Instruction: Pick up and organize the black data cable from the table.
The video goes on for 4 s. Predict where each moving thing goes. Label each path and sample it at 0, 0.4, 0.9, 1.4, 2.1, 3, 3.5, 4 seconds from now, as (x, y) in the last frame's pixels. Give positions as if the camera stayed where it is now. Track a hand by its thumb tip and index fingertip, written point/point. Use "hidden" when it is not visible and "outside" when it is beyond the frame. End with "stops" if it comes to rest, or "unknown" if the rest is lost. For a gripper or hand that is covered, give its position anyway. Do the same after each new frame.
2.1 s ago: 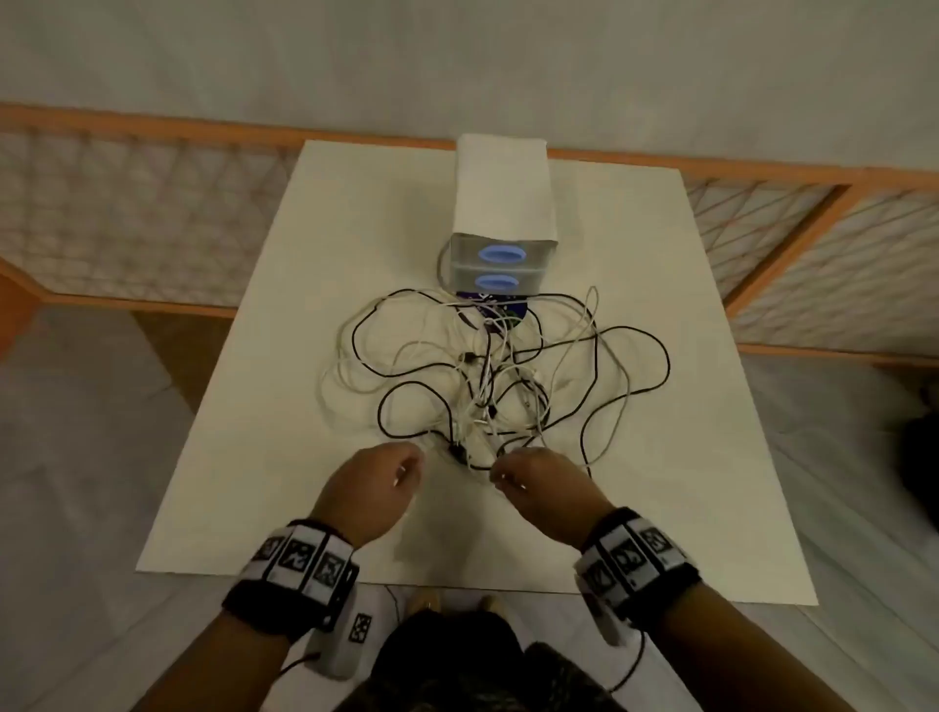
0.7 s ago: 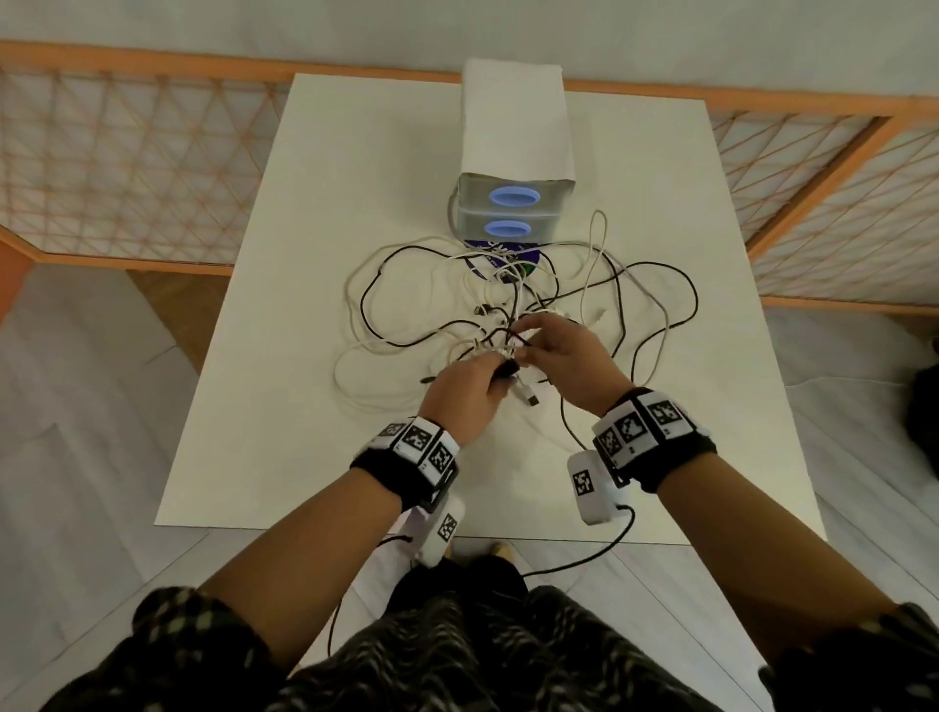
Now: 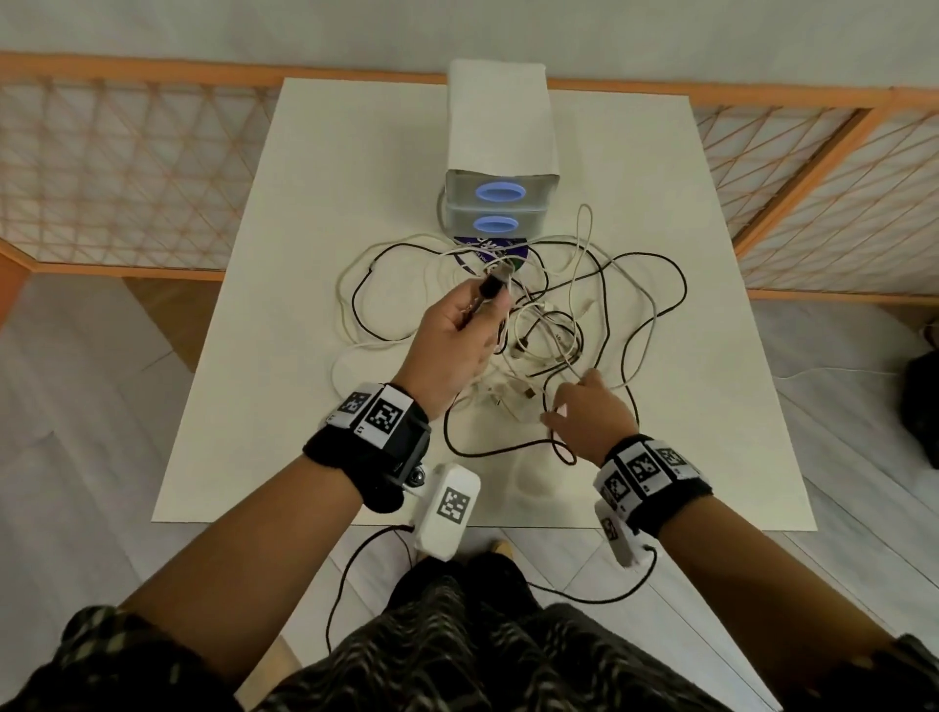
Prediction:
black data cable bunch: (506, 335) (517, 339) (538, 344) (538, 358) (542, 380) (517, 368) (521, 349) (515, 356)
left hand: (503, 295)/(509, 312) (489, 287)/(523, 327) (549, 340)/(574, 348) (543, 353)/(561, 370) (533, 405)/(546, 427) (513, 394)/(534, 412) (517, 344)/(539, 351) (516, 336)/(535, 345)
right hand: (540, 415)/(560, 396) (555, 453)/(556, 436) (552, 420)/(554, 406) (563, 392)/(550, 393) (578, 367)/(566, 347) (537, 418)/(553, 392) (595, 337)/(595, 314) (644, 323)/(633, 331)

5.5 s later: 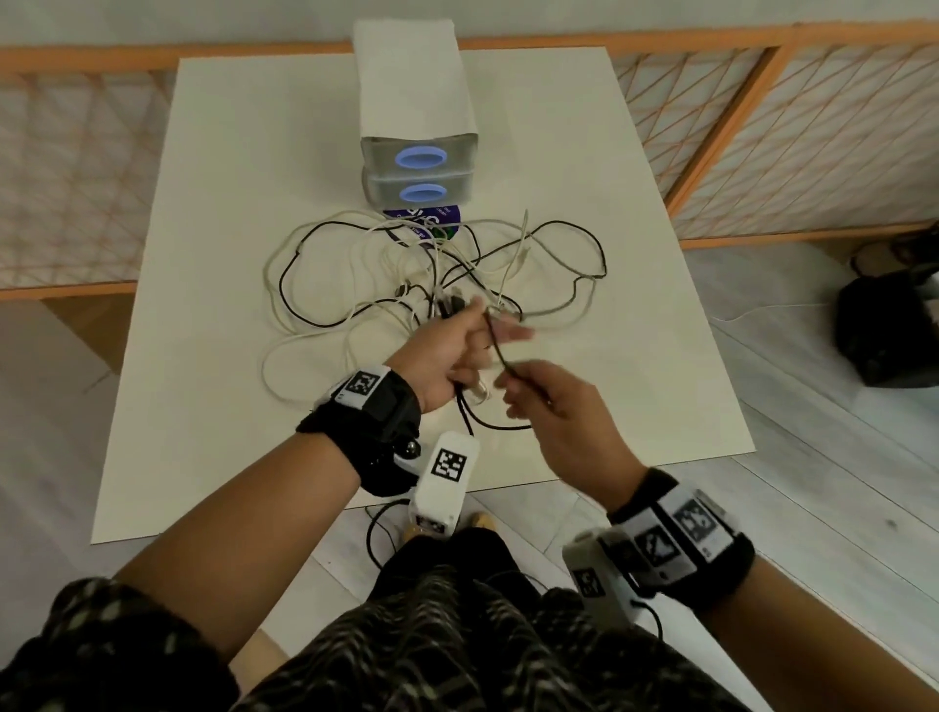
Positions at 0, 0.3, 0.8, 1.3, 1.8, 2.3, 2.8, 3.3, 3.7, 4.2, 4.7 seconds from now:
black data cable bunch: (462, 338) (474, 343) (467, 331) (501, 375) (473, 345) (453, 353) (472, 361) (456, 350) (455, 367) (441, 349) (438, 346)
left hand: (481, 297)/(514, 321) (505, 312)/(525, 323) (478, 276)/(507, 292) (530, 380)/(536, 399) (496, 276)/(525, 289) (452, 303)/(477, 318) (505, 345)/(519, 367) (467, 279)/(483, 277) (475, 303)/(498, 309) (450, 292)/(458, 291) (440, 268)/(456, 276)
right hand: (514, 383)/(495, 383) (521, 355)/(510, 371) (499, 397)/(496, 404) (553, 308)/(537, 316) (539, 428)/(513, 415) (507, 397)/(492, 396) (503, 307)/(495, 327) (508, 436)/(507, 439) (500, 380)/(486, 387) (496, 440)/(482, 435) (501, 402)/(482, 403)

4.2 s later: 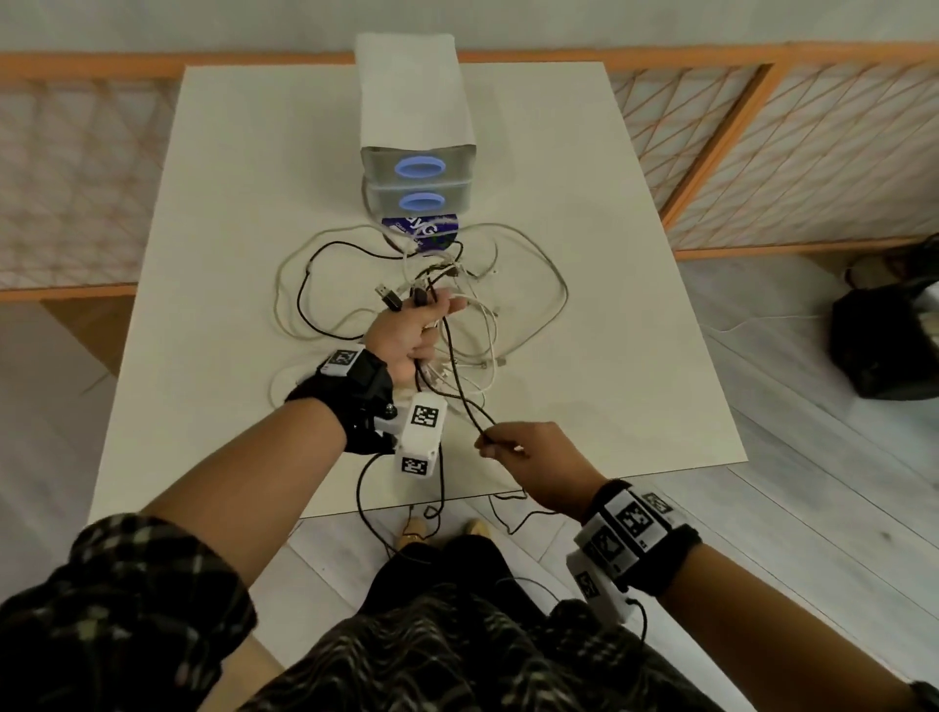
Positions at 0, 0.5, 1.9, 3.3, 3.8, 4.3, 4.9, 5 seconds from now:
black data cable bunch: (434, 355) (432, 353) (395, 369) (426, 365) (470, 386) (436, 359) (445, 389) (435, 391)
left hand: (445, 300)/(452, 298) (434, 276)/(450, 284) (400, 310)/(396, 354) (434, 317)/(464, 337) (508, 379)/(515, 402) (450, 276)/(472, 289) (462, 338)/(461, 345) (443, 315)/(453, 330)
right hand: (488, 447)/(474, 442) (493, 408)/(474, 410) (478, 322)/(459, 315) (481, 351)/(461, 358) (487, 308)/(471, 321) (499, 388)/(479, 396) (480, 302)/(470, 302) (473, 318)/(463, 314)

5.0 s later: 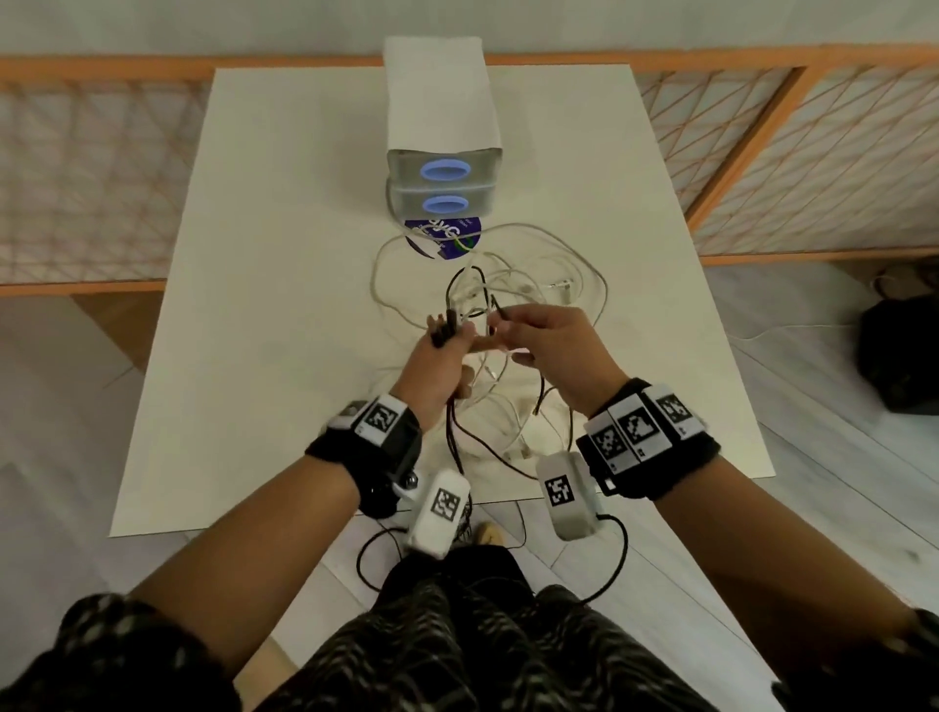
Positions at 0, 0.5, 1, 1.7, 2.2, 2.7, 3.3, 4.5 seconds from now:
black data cable bunch: (458, 396) (471, 389) (464, 382) (463, 391) (452, 404) (441, 399) (437, 403) (461, 432)
left hand: (467, 320)/(477, 336) (493, 324)/(501, 329) (471, 306)/(476, 319) (481, 320)/(488, 330) (480, 334)/(474, 338) (473, 338)/(468, 345) (471, 331)/(467, 336) (531, 350)/(509, 386)
right hand: (498, 324)/(488, 319) (516, 400)/(507, 393) (519, 399)/(499, 403) (504, 367)/(486, 371) (543, 354)/(527, 349) (480, 337)/(474, 335) (464, 380)/(467, 369) (545, 499)/(551, 475)

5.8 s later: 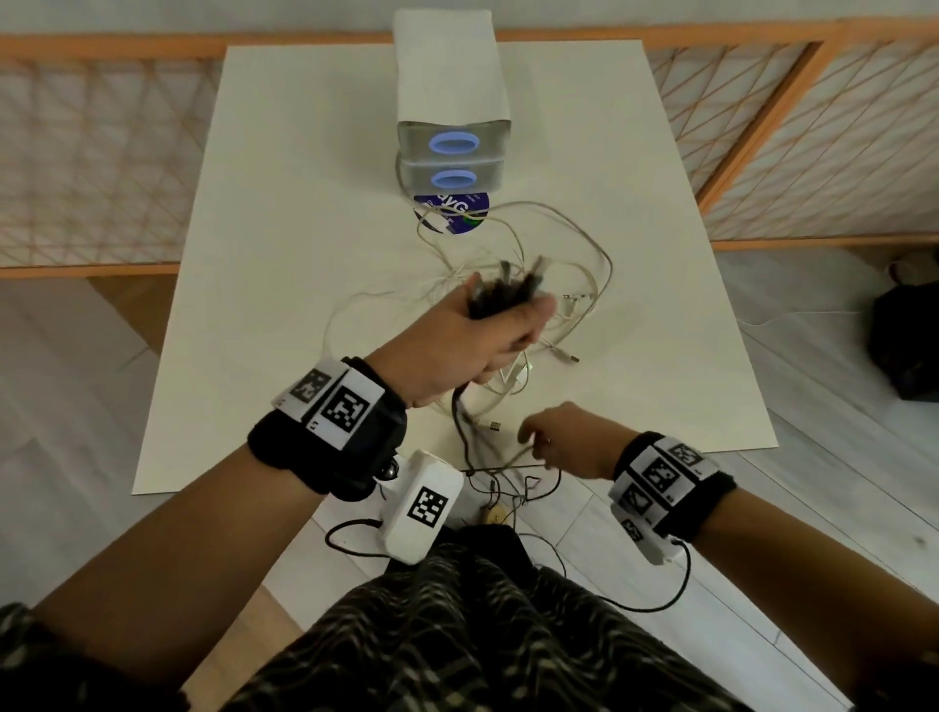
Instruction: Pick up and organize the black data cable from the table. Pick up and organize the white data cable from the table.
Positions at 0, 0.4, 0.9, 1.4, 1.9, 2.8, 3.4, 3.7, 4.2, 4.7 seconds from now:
black data cable bunch: (469, 396) (486, 428) (471, 409) (470, 426) (427, 426) (462, 412) (449, 423) (466, 428) (461, 442) (441, 403)
left hand: (547, 296)/(526, 341) (530, 402)/(519, 384) (494, 321)/(477, 355) (504, 424)/(473, 398) (443, 371)/(429, 370) (479, 333)/(496, 347) (494, 356)/(485, 378) (505, 391)/(501, 403) (489, 400)/(502, 390) (463, 324)/(463, 332)
right hand: (539, 447)/(523, 444) (543, 347)/(540, 325) (512, 413)/(504, 387) (512, 399)/(509, 354) (510, 439)/(513, 453) (497, 504)/(477, 500) (519, 447)/(504, 435) (454, 402)/(455, 338) (469, 364)/(462, 344) (530, 382)/(521, 365)

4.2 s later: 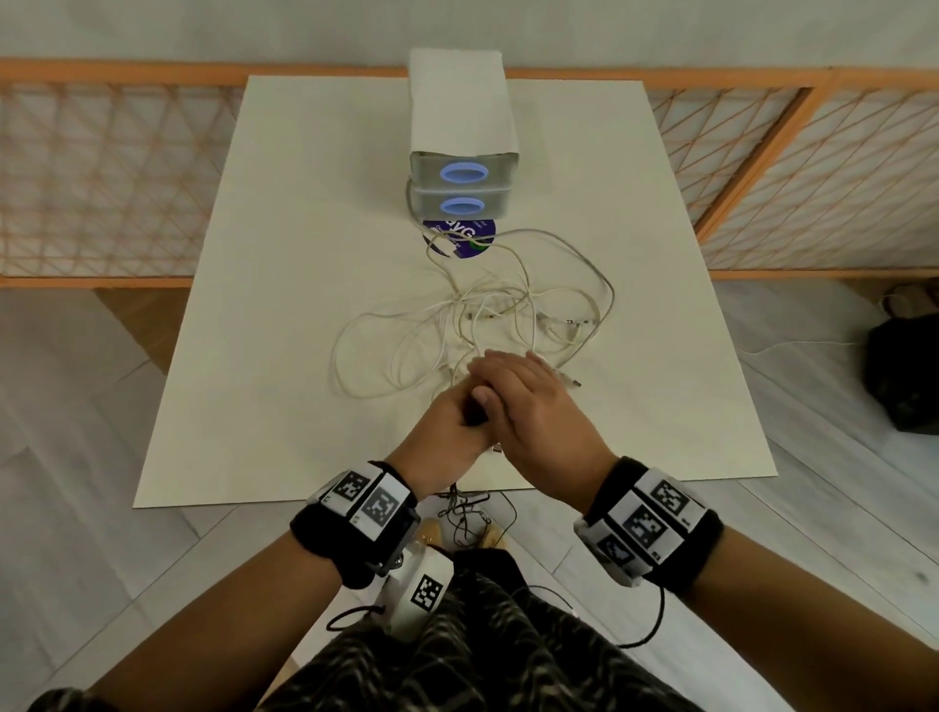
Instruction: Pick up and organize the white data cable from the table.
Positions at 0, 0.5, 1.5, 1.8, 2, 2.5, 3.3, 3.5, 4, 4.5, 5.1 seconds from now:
black data cable bunch: (467, 462) (448, 424) (445, 437) (453, 428) (435, 439) (441, 432) (457, 442) (456, 445) (449, 417) (454, 407) (435, 420)
tangled white data cables: (487, 316) (487, 316) (504, 327) (502, 323) (498, 324) (503, 315) (505, 314) (505, 313) (499, 314) (504, 314) (502, 322)
left hand: (494, 421)/(508, 413) (471, 347)/(472, 355) (495, 386)/(501, 368) (499, 403)/(492, 396) (493, 386)/(496, 384) (490, 358)/(490, 352) (519, 363)/(504, 365) (517, 380)/(510, 375) (480, 334)/(479, 349) (481, 318)/(490, 334) (463, 298)/(470, 323)
right hand: (478, 387)/(469, 366) (533, 405)/(524, 388) (584, 296)/(579, 305) (590, 280)/(587, 286) (570, 340)/(570, 348) (530, 352)/(536, 360) (502, 327)/(494, 350) (497, 352)/(498, 334) (521, 337)/(524, 325) (498, 373)/(494, 388) (554, 311)/(543, 318)

